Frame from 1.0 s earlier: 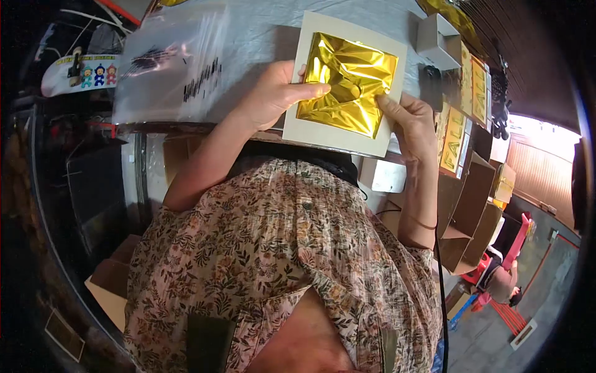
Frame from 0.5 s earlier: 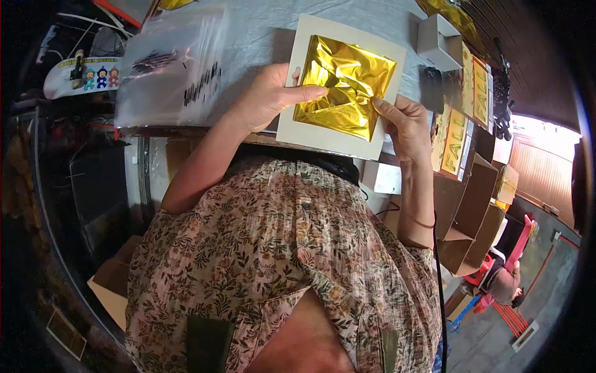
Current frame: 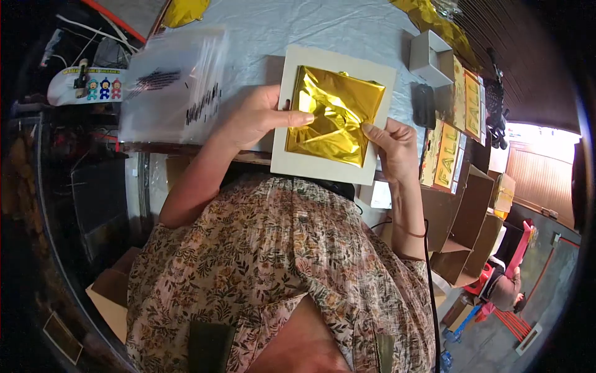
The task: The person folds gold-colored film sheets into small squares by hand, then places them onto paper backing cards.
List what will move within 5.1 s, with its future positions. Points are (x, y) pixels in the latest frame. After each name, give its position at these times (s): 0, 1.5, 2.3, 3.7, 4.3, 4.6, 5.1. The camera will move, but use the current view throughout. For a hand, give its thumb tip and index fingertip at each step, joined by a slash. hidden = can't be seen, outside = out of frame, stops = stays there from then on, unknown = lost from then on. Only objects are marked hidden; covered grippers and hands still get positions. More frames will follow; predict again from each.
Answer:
folded gold foil square: (333, 117) (322, 98) stops
beige paper backing card: (332, 116) (320, 101) stops
left hand: (310, 117)/(316, 105) (334, 117)/(344, 80) (308, 121)/(309, 66) (339, 128)/(351, 87) stops
right hand: (364, 130)/(360, 122) (346, 103)/(344, 102) (335, 115)/(345, 80) (353, 77)/(352, 81) (350, 75)/(348, 78) (351, 74)/(349, 78) (349, 73)/(352, 75)

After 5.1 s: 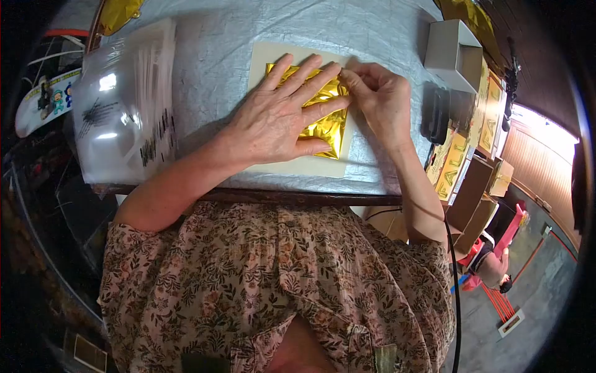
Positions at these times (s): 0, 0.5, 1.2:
right hand: (345, 73)/(349, 73) (349, 108)/(348, 87) (351, 105)/(349, 86)

